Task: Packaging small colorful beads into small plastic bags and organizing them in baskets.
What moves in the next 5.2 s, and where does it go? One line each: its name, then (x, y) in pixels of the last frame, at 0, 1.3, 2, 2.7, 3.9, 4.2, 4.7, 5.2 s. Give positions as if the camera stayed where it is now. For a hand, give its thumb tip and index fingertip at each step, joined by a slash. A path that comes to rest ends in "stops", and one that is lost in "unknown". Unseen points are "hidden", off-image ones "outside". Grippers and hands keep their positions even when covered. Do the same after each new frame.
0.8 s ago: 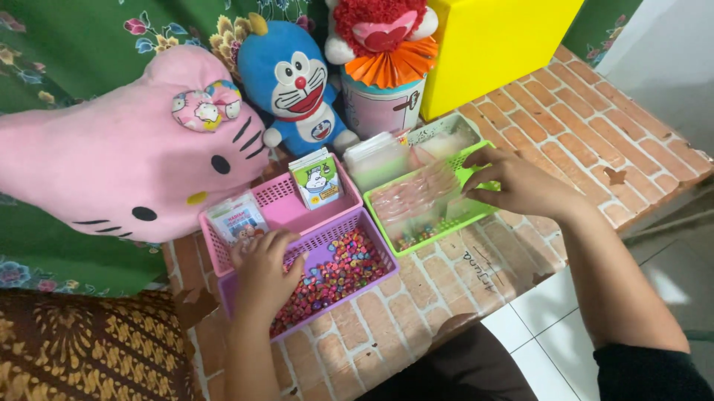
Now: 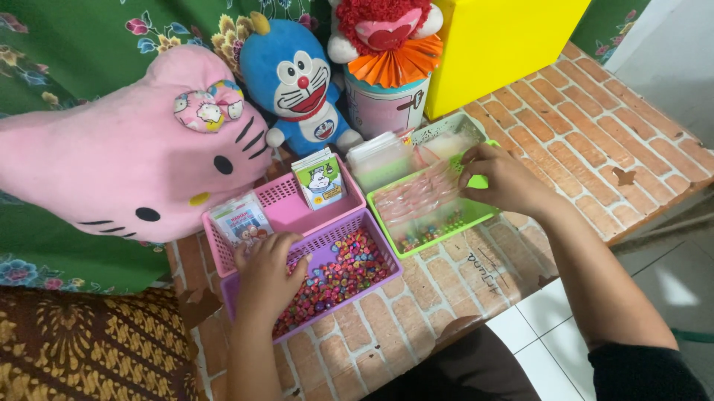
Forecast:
small clear plastic zip bag: hidden hidden (295, 226) (289, 232) (282, 240) (283, 238) (217, 238) (178, 251)
left hand: (304, 260)/(300, 239) (302, 262)/(299, 240) (302, 254)/(280, 219) (303, 256)/(277, 221) (294, 256)/(283, 226) (291, 254)/(280, 229) (232, 241)/(209, 226) (191, 250)/(176, 229)
right hand: (458, 196)/(461, 189) (427, 154)/(440, 142) (314, 218)/(307, 217) (294, 238)/(290, 218) (286, 256)/(279, 243) (285, 253)/(282, 250) (290, 260)/(280, 249) (296, 306)/(282, 292)

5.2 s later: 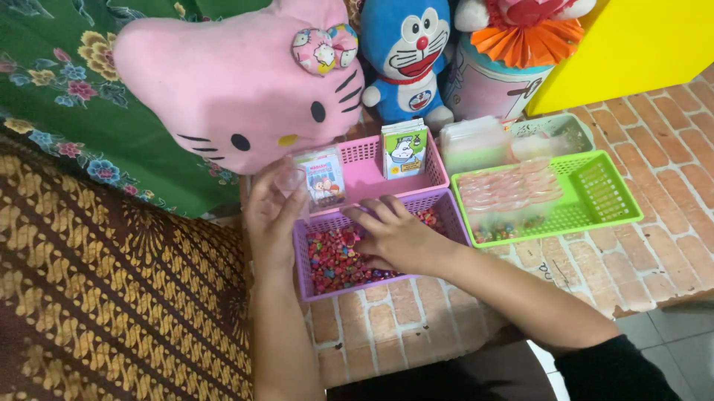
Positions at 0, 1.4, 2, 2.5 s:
left hand: (303, 187)/(287, 163) (313, 188)/(286, 164) (313, 191)/(286, 166) (319, 191)/(295, 166)
right hand: (368, 264)/(359, 247) (343, 269)/(345, 257) (337, 246)/(338, 244) (358, 238)/(362, 235)

